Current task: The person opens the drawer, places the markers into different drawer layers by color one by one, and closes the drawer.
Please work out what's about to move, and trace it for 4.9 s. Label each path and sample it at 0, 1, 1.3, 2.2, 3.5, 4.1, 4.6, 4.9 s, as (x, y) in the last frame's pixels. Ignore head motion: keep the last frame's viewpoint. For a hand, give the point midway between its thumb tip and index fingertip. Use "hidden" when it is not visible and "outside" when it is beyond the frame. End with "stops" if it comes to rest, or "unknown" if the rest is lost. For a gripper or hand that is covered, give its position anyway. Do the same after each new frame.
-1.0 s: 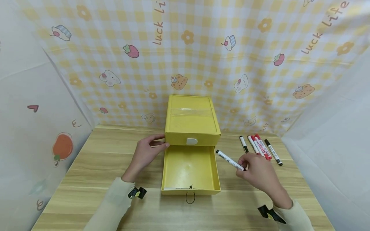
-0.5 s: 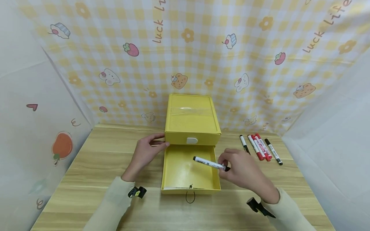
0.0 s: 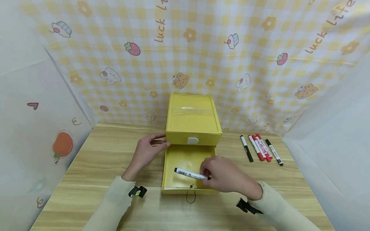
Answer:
white marker with black cap: (192, 175) (187, 179) (186, 183) (187, 179) stops
white marker with short black cap: (180, 188) (180, 188) (180, 188) (181, 184) (181, 177) stops
right hand: (201, 180) (195, 184) (194, 186) (195, 185) (196, 171) (228, 151) (244, 149) (246, 149)

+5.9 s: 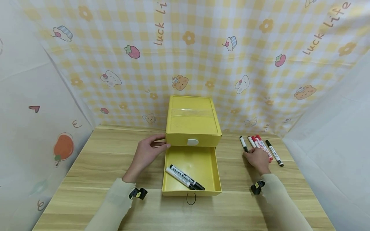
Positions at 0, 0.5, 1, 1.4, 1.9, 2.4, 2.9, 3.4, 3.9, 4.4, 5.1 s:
half black, half white marker: (246, 148) (244, 147) (242, 144) (240, 144) (238, 144) (237, 149) (236, 157) (226, 161) (209, 158) (201, 157) (187, 162)
right hand: (245, 157) (244, 156) (245, 153) (244, 152) (243, 151) (244, 157) (242, 165) (233, 169) (216, 164) (204, 160) (193, 165)

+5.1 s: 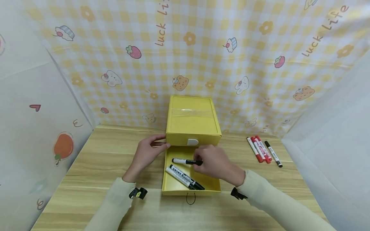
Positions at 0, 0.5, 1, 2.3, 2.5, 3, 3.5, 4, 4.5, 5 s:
half black, half white marker: (187, 162) (185, 167) (188, 173) stops
right hand: (193, 165) (191, 167) (191, 165) (233, 144) (240, 142) (254, 143) (269, 147) (276, 154) (276, 157) (275, 158)

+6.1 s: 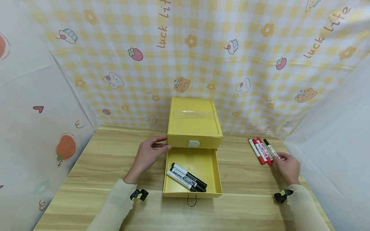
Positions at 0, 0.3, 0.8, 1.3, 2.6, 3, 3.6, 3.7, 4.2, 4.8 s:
slim white marker with black ends: (273, 151) (271, 149) (263, 147) (255, 146) (238, 156) (232, 159) (215, 160) (211, 160) (198, 160) (193, 163)
right hand: (275, 157) (272, 155) (266, 151) (258, 150) (243, 161) (237, 164) (219, 164) (216, 163) (203, 164) (197, 166)

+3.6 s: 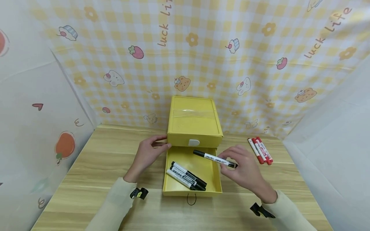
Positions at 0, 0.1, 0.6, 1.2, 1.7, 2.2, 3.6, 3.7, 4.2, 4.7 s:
slim white marker with black ends: (215, 159) (211, 158) (198, 158) (193, 161) (191, 166) (191, 169) (192, 170) (192, 170) (192, 170) (192, 167)
right hand: (219, 163) (216, 162) (203, 163) (197, 165) (196, 172) (200, 175) (201, 194) (201, 194) (201, 194) (200, 188)

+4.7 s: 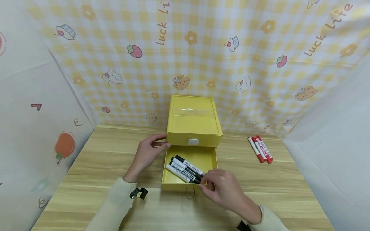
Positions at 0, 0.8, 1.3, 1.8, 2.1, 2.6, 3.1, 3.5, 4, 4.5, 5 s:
yellow drawer with black pull loop: (191, 167) (192, 163) (192, 163) (192, 163) (192, 163) (192, 163) (191, 162) (191, 159) (192, 156) (191, 153) (192, 151)
white marker with black cap: (187, 173) (188, 165) (188, 164) (188, 164) (188, 164) (188, 164) (188, 163) (187, 158) (186, 152) hidden hidden
white marker with short black cap: (181, 175) (182, 167) (182, 167) (182, 167) (182, 167) (182, 167) (182, 166) (181, 161) (180, 153) hidden hidden
half black, half white marker: (188, 169) (189, 162) (189, 162) (189, 162) (189, 162) (189, 162) (189, 161) (188, 155) (190, 151) hidden hidden
slim white marker with black ends: (191, 166) (192, 159) (192, 160) (192, 160) (192, 160) (192, 160) (192, 158) (194, 155) (197, 151) hidden hidden
right hand: (200, 187) (200, 176) (198, 185) (194, 191) (191, 191) (191, 189) (192, 185) (191, 179) (192, 170) (192, 162) (191, 159)

